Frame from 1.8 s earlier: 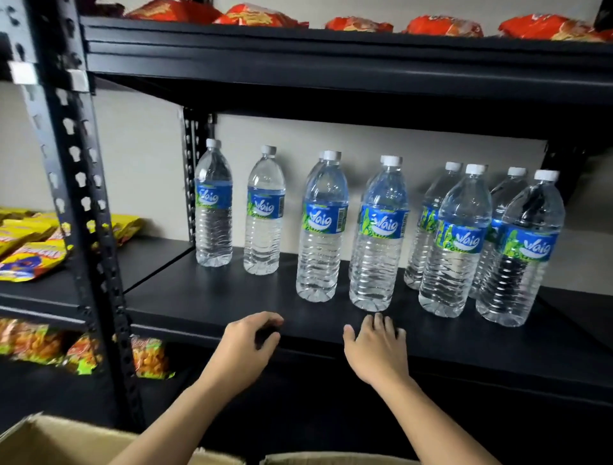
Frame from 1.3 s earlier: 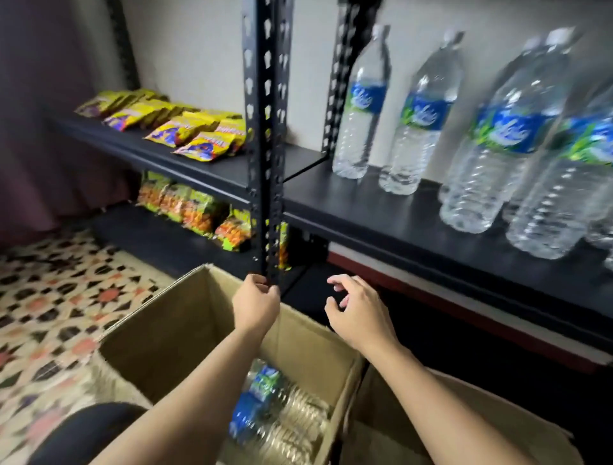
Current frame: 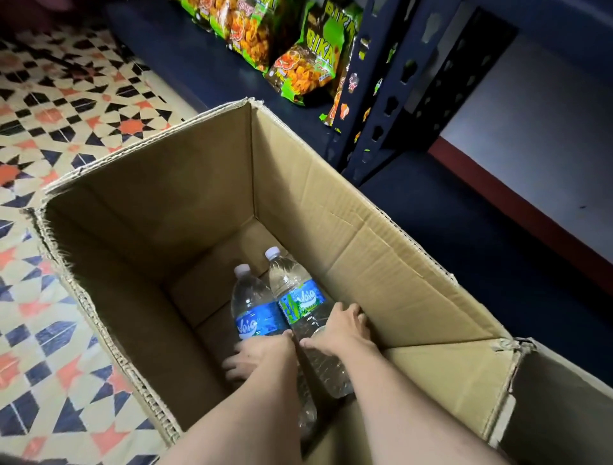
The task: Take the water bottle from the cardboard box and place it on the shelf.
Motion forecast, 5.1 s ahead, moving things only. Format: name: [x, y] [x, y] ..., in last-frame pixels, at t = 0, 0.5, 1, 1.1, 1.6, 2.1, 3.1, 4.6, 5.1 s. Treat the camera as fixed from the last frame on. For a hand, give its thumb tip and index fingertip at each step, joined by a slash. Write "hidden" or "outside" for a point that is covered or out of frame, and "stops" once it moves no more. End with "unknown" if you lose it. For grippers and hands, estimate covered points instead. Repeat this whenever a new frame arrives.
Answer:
clear water bottle with blue label: [270, 340] [279, 343] [267, 328] [271, 312] hidden hidden hidden hidden hidden
clear water bottle with blue label: [309, 321] [319, 321] [322, 305] [330, 286] [539, 163] hidden outside outside outside
left hand: [294, 330]/[246, 352] [300, 326]/[260, 345] [302, 291]/[283, 312] [290, 286]/[290, 299] outside/[410, 30] unknown
right hand: [298, 341]/[338, 307] [302, 335]/[340, 304] [302, 310]/[336, 280] [314, 300]/[348, 265] [594, 252]/outside unknown

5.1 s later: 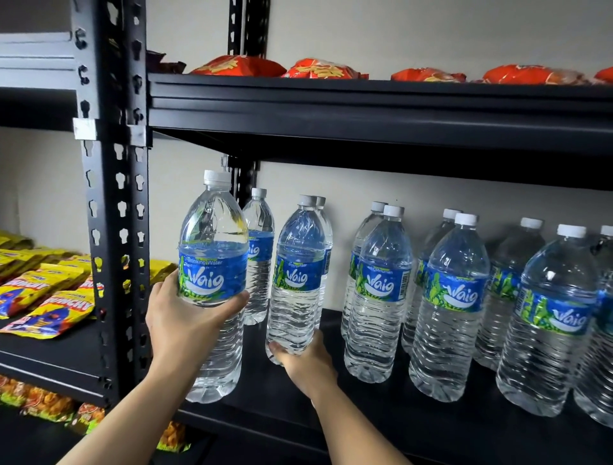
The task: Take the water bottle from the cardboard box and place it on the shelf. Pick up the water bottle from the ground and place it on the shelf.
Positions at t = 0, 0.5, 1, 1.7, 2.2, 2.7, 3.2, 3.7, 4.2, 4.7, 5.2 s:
clear water bottle with blue label: [213, 290] [225, 270] [230, 281] [239, 272] [238, 272] [239, 271] [238, 271] [239, 272] [239, 272] [239, 272] hidden
left hand: [246, 292]/[205, 278] [255, 276]/[218, 261] [254, 327]/[215, 299] [255, 327]/[219, 305] [253, 337]/[222, 307] [249, 334]/[223, 303] [248, 335]/[222, 305] [242, 358]/[211, 339] [265, 427]/[245, 384] outside unknown
right hand: [269, 342]/[302, 329] [277, 353]/[304, 335] [279, 351]/[306, 334] [280, 350]/[315, 325] [280, 351]/[314, 328] [279, 351]/[312, 328] [279, 351]/[312, 328] [281, 359]/[309, 349] [305, 455]/[316, 397] outside unknown

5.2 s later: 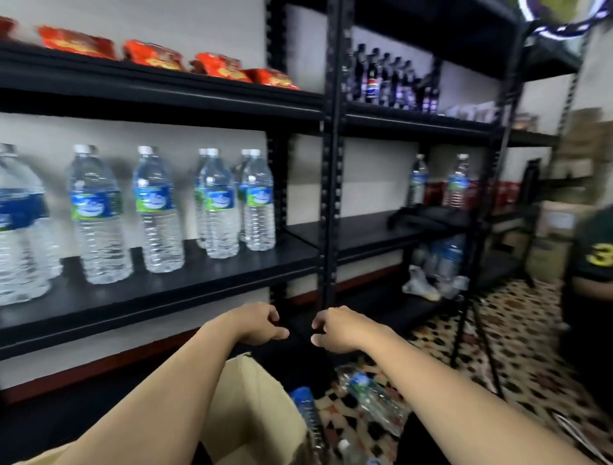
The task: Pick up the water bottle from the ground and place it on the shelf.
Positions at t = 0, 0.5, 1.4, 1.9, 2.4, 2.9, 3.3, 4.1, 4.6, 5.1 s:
clear water bottle with blue label: [308, 417] [308, 417] [308, 417] [315, 419] [315, 433] [323, 432] [319, 434] [345, 345] [304, 252] [241, 223]
clear water bottle with blue label: [374, 400] [374, 400] [374, 400] [368, 405] [381, 430] [381, 435] [381, 435] [396, 360] [347, 266] [281, 236]
left hand: [290, 332]/[279, 318] [360, 343]/[349, 331] [328, 403]/[305, 405] [325, 419]/[294, 401] [328, 435]/[296, 412] [344, 422]/[306, 430] [337, 434]/[313, 435] [360, 361]/[337, 339] [329, 269]/[286, 249] [264, 231]/[220, 217]
right hand: [309, 337]/[311, 326] [396, 345]/[398, 337] [380, 407]/[383, 382] [385, 424]/[388, 399] [377, 446]/[391, 445] [370, 441]/[397, 426] [374, 442]/[387, 436] [380, 368]/[402, 355] [332, 288]/[351, 263] [263, 251]/[282, 227]

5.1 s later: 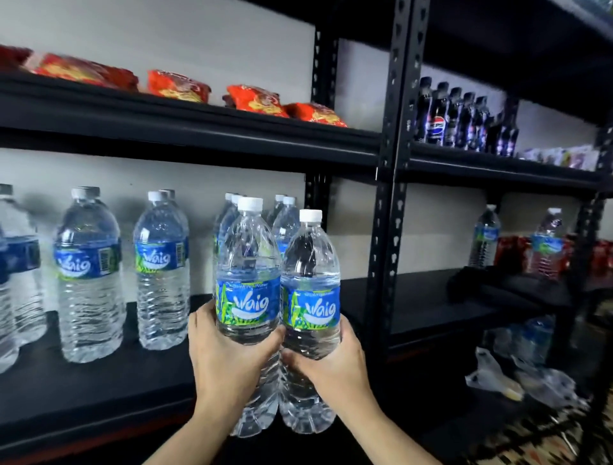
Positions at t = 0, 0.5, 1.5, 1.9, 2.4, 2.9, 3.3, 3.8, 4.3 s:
clear water bottle with blue label: [249, 316] [248, 271] [235, 274] [247, 274] [246, 271] [250, 269] [248, 274] stops
clear water bottle with blue label: [309, 321] [297, 269] stops
left hand: [284, 327]/[224, 297] [277, 285]/[228, 258] [264, 285]/[214, 261] [273, 287]/[224, 261] [273, 283]/[226, 258] [276, 280]/[230, 259] [272, 294]/[230, 265] [267, 331]/[241, 306] [269, 333]/[243, 310]
right hand: [279, 358]/[311, 316] [272, 290]/[302, 268] [283, 329]/[306, 304] [285, 337]/[306, 306] [287, 335]/[308, 304] [286, 336]/[308, 305] [285, 336]/[307, 307] [288, 329]/[306, 305] [287, 331]/[305, 307]

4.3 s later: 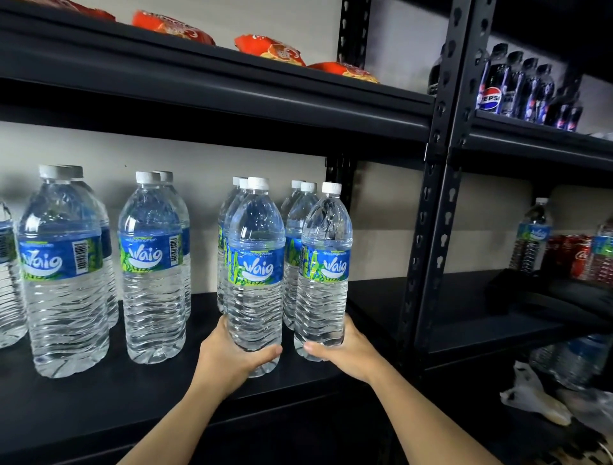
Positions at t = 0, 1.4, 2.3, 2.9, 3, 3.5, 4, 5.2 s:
left hand: [282, 351]/[250, 319] outside outside outside outside outside outside outside
right hand: [303, 347]/[324, 315] outside outside outside outside outside outside outside

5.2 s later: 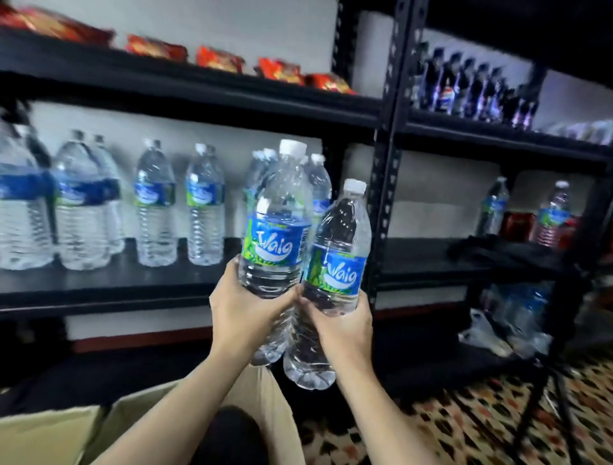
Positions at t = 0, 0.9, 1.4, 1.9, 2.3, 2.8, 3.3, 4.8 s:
clear water bottle with blue label: [274, 254] [118, 204] [113, 200] [126, 197] [129, 204] [136, 192] [144, 207] [144, 209]
clear water bottle with blue label: [330, 285] [200, 206] [199, 212] stops
left hand: [303, 288]/[264, 269] [152, 221]/[104, 210] [147, 219]/[91, 204] [156, 219]/[102, 200] [159, 224]/[107, 206] [166, 212]/[125, 199] [171, 227]/[132, 210] [166, 263]/[148, 251]
right hand: [296, 302]/[332, 289] [176, 216]/[223, 202] [178, 235]/[214, 222] [178, 251]/[207, 244] [178, 263]/[209, 248] [186, 275]/[206, 256] [183, 274]/[209, 257] [190, 267]/[209, 254]

